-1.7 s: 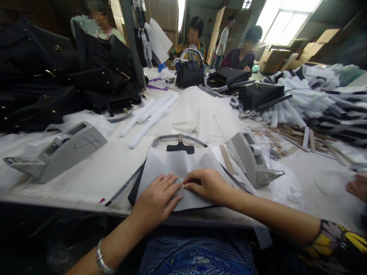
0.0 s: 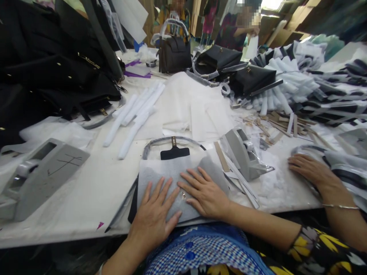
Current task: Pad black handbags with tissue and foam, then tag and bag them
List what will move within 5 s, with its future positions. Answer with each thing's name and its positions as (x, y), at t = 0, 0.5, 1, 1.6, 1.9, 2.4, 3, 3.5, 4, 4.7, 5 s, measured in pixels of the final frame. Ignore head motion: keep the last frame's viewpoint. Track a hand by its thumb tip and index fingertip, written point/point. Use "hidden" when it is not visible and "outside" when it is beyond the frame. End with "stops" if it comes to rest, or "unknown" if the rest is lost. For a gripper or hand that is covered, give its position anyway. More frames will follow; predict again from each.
black handbag: (177, 187) (177, 187) (180, 176) (176, 177) (177, 178) (179, 184) (179, 184) (178, 184) (178, 188) (182, 188) (182, 186)
white tissue sheet: (179, 183) (180, 177) (179, 170) (178, 174) (180, 177) (179, 189) (181, 188) (182, 190) (182, 191) (178, 191) (178, 191)
left hand: (177, 211)/(180, 188) (165, 198)/(169, 182) (168, 178)/(165, 169) (169, 170)/(167, 165) (173, 180)/(178, 176) (181, 205)/(184, 183) (182, 206)/(183, 186) (183, 207)/(183, 185) (183, 207)/(184, 185) (180, 214)/(191, 205) (184, 217)/(193, 204)
right hand: (188, 202)/(179, 184) (191, 190)/(184, 178) (194, 169)/(192, 166) (186, 165)/(183, 160) (187, 165)/(182, 159) (185, 185)/(178, 169) (180, 190)/(184, 186) (174, 167)/(181, 173) (183, 168)/(172, 165) (189, 190)/(175, 188) (190, 193)/(176, 190)

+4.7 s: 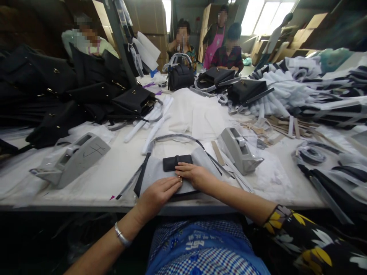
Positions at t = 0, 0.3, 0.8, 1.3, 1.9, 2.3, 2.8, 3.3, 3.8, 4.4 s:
flat white foam pad: (199, 121) (199, 121) (199, 121) (199, 121) (181, 111) (178, 174) (179, 176) (182, 176) (182, 176) (179, 175)
white foam tube: (152, 136) (152, 136) (152, 136) (152, 136) (152, 136) (152, 136) (152, 136) (152, 136) (152, 136) (182, 214)
left hand: (174, 190)/(183, 183) (177, 193)/(186, 183) (179, 197)/(185, 184) (179, 196)/(185, 183) (179, 195)/(184, 183) (179, 197)/(182, 188) (178, 198)/(184, 187) (179, 191)/(188, 177) unknown
right hand: (185, 176)/(173, 173) (185, 179)/(174, 175) (179, 178)/(179, 178) (177, 164)/(180, 165) (192, 128)/(186, 119) (187, 182)/(175, 170) (185, 184)/(173, 173) (168, 136)/(163, 138) (155, 122)/(153, 124) (227, 197)/(217, 189)

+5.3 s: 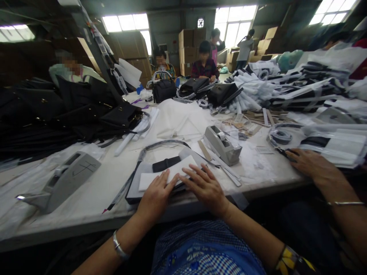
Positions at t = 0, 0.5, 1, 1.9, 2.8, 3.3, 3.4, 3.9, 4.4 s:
black handbag: (167, 175) (168, 175) (166, 177) (162, 177) (154, 168) (151, 166) (152, 167) (156, 166) (154, 164)
white tissue sheet: (166, 173) (167, 173) (166, 174) (159, 172) (139, 169) (139, 167) (138, 168) (142, 166) (140, 165)
flat white foam pad: (169, 175) (169, 176) (168, 176) (159, 174) (139, 173) hidden hidden hidden hidden
translucent plastic strip: (236, 196) (236, 196) (213, 184) (207, 172) (194, 194) (189, 179) (188, 176) (190, 176) (187, 168)
left hand: (168, 189)/(177, 176) (178, 187)/(185, 174) (178, 187)/(186, 174) (170, 186)/(172, 172) (159, 174)/(149, 158) (156, 173)/(147, 158) (156, 173)/(146, 157) (160, 173)/(153, 157) (156, 172)/(147, 157)
right hand: (191, 186)/(180, 181) (200, 184)/(192, 179) (209, 183)/(209, 176) (205, 175)/(204, 171) (189, 186)/(191, 188) (171, 151)/(172, 151) (173, 143)/(176, 144) (191, 163)/(187, 149) (178, 136)/(180, 134)

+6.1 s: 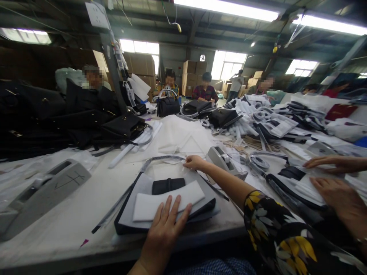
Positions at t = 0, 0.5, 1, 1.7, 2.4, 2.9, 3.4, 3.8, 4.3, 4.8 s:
translucent plastic strip: (186, 162) (188, 166) (188, 151) (204, 218) (203, 213) (201, 207) (191, 181) (190, 180) (187, 169) (193, 188)
right hand: (183, 164)/(185, 165) (185, 164)/(184, 162) (185, 157)/(189, 142) (208, 215)/(197, 208) (202, 204)/(193, 193) (195, 205)/(192, 202) (187, 174)/(187, 173) (189, 180)/(192, 178) (186, 164)/(184, 161) (199, 192)/(194, 193)

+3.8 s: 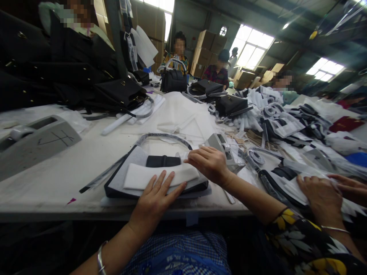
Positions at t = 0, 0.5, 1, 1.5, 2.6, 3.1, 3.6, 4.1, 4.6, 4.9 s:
translucent plastic strip: (187, 162) (185, 150) (188, 170) (188, 177) (187, 175) (187, 175) (193, 191) (192, 223) (198, 216) (189, 179)
left hand: (167, 192)/(185, 183) (167, 191)/(185, 183) (168, 192)/(185, 183) (166, 192)/(182, 182) (182, 199)/(192, 187) (181, 198)/(190, 185) (181, 199)/(190, 185) (180, 197)/(191, 186) (179, 198)/(190, 187) (181, 199)/(186, 191)
right hand: (187, 161)/(190, 160) (187, 145)/(185, 141) (195, 175)/(189, 175) (199, 194)/(189, 189) (188, 179)/(189, 178) (178, 163)/(183, 165) (206, 214)/(202, 199) (197, 228)/(189, 224) (206, 216)/(195, 216) (194, 180)/(186, 181)

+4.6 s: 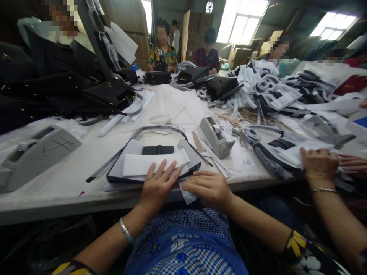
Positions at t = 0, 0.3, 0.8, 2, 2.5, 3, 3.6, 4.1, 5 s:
translucent plastic strip: (187, 189) (180, 162) stops
piece of clear tape: hidden hidden hidden (220, 129) (233, 141) (232, 154) (197, 161) (178, 160) (177, 153)
right hand: (193, 188)/(183, 189) (184, 162)/(176, 164) (177, 162)/(179, 153) (220, 125)/(219, 131) (238, 137)/(236, 140) (233, 151)/(232, 155) (198, 164)/(197, 166) (180, 161)/(181, 160) (175, 154)/(175, 148)

